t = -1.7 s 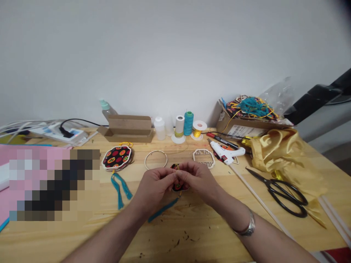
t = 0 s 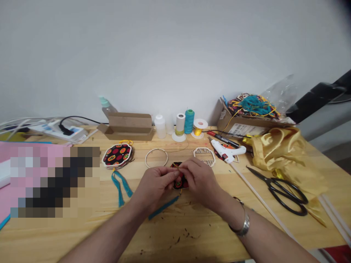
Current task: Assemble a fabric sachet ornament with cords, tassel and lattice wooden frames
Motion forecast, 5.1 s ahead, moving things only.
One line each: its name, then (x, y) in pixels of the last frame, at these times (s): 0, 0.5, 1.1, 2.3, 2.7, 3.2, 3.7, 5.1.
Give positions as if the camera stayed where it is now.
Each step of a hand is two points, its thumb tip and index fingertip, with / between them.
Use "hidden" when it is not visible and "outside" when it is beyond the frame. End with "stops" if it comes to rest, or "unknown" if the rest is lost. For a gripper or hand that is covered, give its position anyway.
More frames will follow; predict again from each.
left hand: (181, 172)/(183, 178) (179, 168)/(180, 174) (180, 175)/(185, 176) (180, 172)/(185, 167) (179, 174)/(184, 173) (181, 172)/(184, 176) (182, 173)/(182, 177) (177, 166)/(178, 169)

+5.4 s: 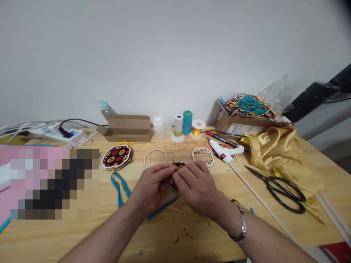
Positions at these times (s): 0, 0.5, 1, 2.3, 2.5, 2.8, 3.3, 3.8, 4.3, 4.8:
left hand: (176, 170)/(176, 169) (179, 170)/(181, 175) (180, 173)/(181, 180) (178, 169)/(179, 173) (179, 170)/(180, 174) (180, 171)/(180, 177) (180, 171)/(181, 177) (179, 170)/(179, 173) (179, 176)/(184, 176) (175, 171)/(177, 168)
right hand: (177, 181)/(175, 180) (178, 166)/(178, 171) (179, 165)/(183, 173) (178, 170)/(181, 163) (180, 164)/(180, 171) (175, 170)/(173, 172) (180, 168)/(179, 173) (181, 167)/(179, 172) stops

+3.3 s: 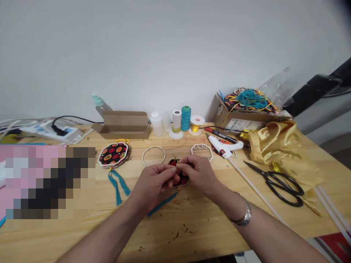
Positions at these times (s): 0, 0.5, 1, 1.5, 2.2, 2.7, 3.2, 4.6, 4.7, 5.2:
left hand: (179, 168)/(180, 174) (178, 167)/(177, 170) (178, 173)/(183, 173) (173, 168)/(176, 165) (175, 169)/(180, 167) (177, 169)/(180, 173) (179, 169)/(180, 171) (173, 164)/(174, 167) stops

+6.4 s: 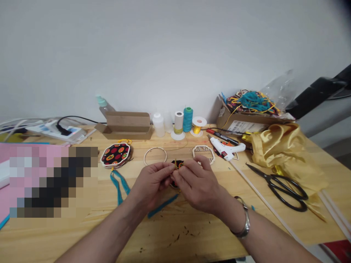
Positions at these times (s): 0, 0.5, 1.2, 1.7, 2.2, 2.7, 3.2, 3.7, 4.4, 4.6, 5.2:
left hand: (177, 166)/(176, 173) (178, 165)/(178, 173) (181, 168)/(180, 177) (180, 169)/(183, 174) (180, 168)/(180, 174) (180, 169)/(180, 172) (178, 173)/(183, 172) (177, 168)/(179, 168) (177, 172)/(181, 172) (177, 170)/(180, 171) (175, 165)/(176, 167)
right hand: (179, 179)/(177, 180) (176, 166)/(178, 165) (175, 167)/(175, 170) (181, 167)/(177, 169) (183, 166)/(180, 170) (181, 165)/(180, 169) (181, 166)/(180, 170) (181, 168)/(179, 171) (179, 168)/(178, 170) (179, 167)/(175, 168) (181, 164)/(180, 171)

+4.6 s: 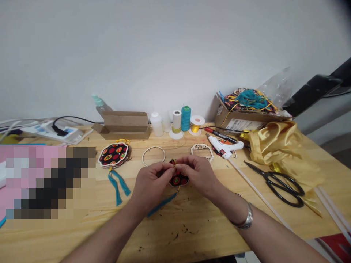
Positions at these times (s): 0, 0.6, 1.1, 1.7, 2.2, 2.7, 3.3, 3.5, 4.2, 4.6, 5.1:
left hand: (176, 169)/(178, 170) (174, 164)/(174, 165) (175, 164)/(174, 164) (174, 165)/(174, 167) (173, 168)/(171, 171) (173, 166)/(169, 172) (173, 165)/(172, 172) (172, 164)/(175, 170) (174, 163)/(175, 171) (177, 166)/(179, 173) (179, 167)/(179, 174)
right hand: (178, 166)/(174, 167) (179, 163)/(178, 170) (178, 165)/(177, 168) (178, 171)/(175, 173) (178, 176)/(175, 171) (176, 179)/(174, 174) (177, 174)/(173, 174) (177, 165)/(176, 170) (175, 166)/(177, 172) (174, 164)/(173, 171) (177, 160)/(178, 173)

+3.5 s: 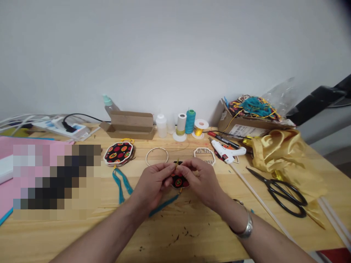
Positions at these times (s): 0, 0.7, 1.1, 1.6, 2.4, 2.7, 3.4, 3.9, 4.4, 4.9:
left hand: (176, 166)/(179, 171) (178, 165)/(179, 173) (181, 167)/(182, 175) (183, 169)/(183, 176) (183, 170)/(184, 176) (182, 170)/(182, 178) (181, 168)/(182, 175) (179, 170)/(180, 172) (179, 178)/(182, 176) (178, 174)/(181, 170)

